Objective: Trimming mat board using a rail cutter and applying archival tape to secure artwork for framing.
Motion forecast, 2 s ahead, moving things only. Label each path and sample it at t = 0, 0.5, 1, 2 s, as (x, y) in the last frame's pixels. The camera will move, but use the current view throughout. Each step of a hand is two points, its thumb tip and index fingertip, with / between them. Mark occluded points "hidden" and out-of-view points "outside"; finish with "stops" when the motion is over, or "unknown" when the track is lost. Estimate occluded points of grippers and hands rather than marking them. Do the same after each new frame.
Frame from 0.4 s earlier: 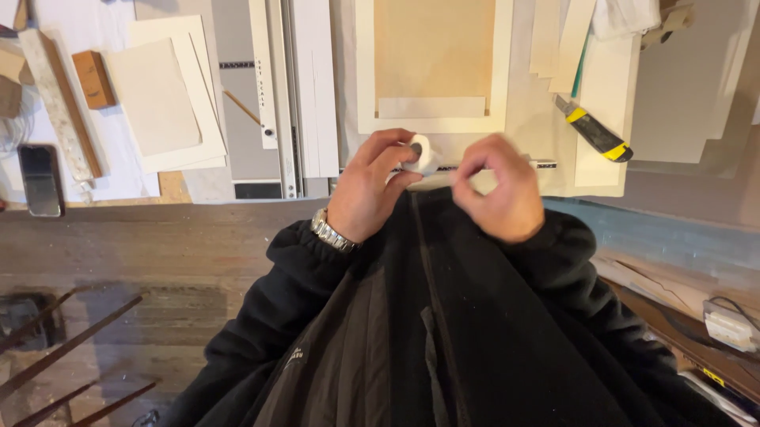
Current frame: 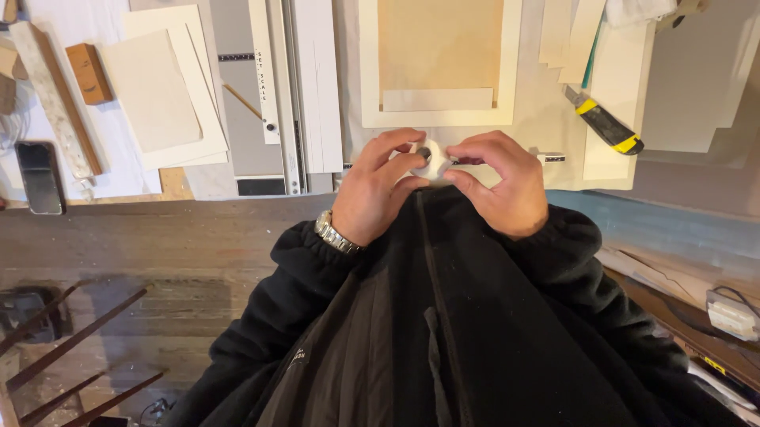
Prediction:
white tape roll: (429, 159) (433, 162) (407, 154) (398, 151)
short strip of white tape: hidden hidden (456, 145) (417, 105)
yellow and black utility knife: (606, 122) (606, 122) (606, 122) (593, 111)
left hand: (420, 183)/(419, 163) (427, 188)/(439, 161) (423, 171)/(418, 136) (401, 141)/(413, 118)
right hand: (448, 175)/(457, 150) (452, 168)/(456, 160) (471, 146)/(473, 144) (589, 136)/(609, 118)

